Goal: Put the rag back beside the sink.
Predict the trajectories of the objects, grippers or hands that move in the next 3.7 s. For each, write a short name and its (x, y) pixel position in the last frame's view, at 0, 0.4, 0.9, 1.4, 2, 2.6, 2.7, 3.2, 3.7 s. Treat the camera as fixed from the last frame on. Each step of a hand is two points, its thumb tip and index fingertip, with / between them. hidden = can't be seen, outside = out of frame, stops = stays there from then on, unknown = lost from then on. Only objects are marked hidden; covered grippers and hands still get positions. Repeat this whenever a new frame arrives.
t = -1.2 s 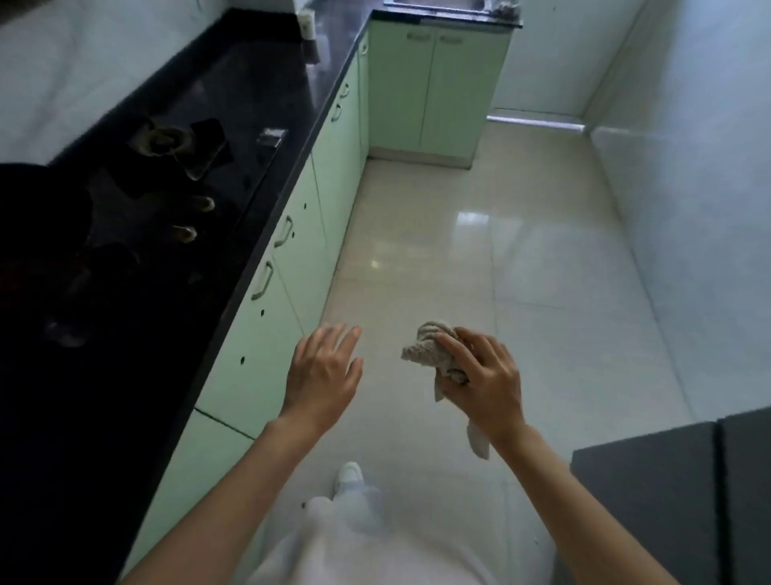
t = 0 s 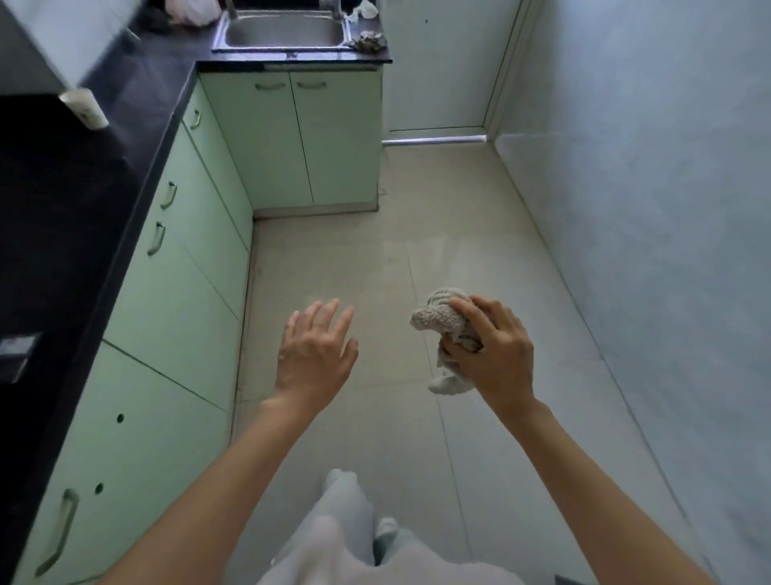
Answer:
light beige terry rag: (448, 328) (429, 202) (420, 105) (421, 41) outside outside outside outside (364, 17)
left hand: (351, 342)/(344, 320) (348, 210)/(341, 202) (365, 107)/(358, 108) (374, 53)/(366, 57) (356, 1)/(352, 1) outside outside outside (339, 0)/(336, 9)
right hand: (451, 337)/(455, 301) (428, 208)/(432, 176) (420, 110)/(424, 80) (421, 47)/(423, 22) outside outside outside outside (360, 21)/(363, 11)

